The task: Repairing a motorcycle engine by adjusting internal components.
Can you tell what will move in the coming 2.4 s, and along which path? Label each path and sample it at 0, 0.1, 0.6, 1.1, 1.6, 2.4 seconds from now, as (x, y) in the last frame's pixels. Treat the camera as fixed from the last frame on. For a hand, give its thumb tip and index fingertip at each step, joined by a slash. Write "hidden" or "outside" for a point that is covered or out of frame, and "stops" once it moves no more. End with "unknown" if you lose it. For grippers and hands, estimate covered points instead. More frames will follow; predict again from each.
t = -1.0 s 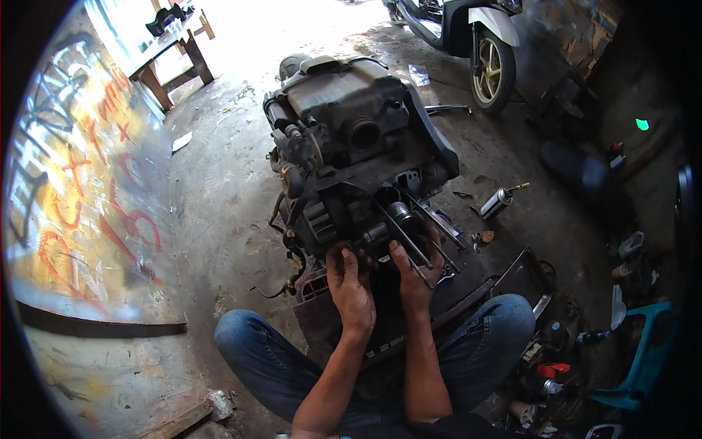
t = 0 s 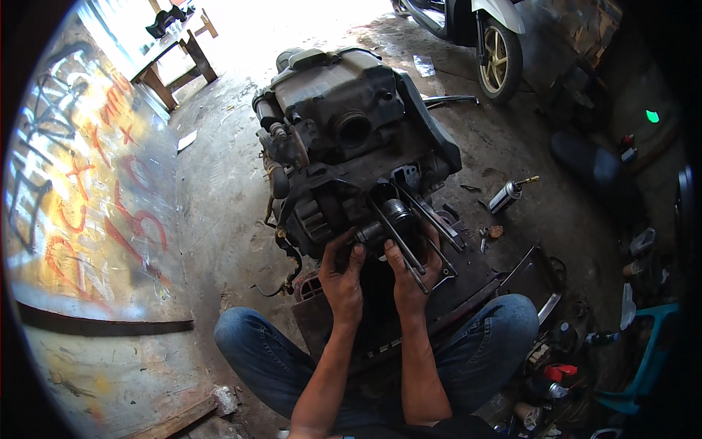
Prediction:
small metal circlip: (356, 240) (356, 240) hidden hidden hidden (341, 258)
left hand: (361, 248)/(355, 232) (361, 247)/(354, 232) (355, 261)/(340, 242) (416, 281)/(425, 261) (421, 274)/(429, 255) (341, 264)/(340, 254)

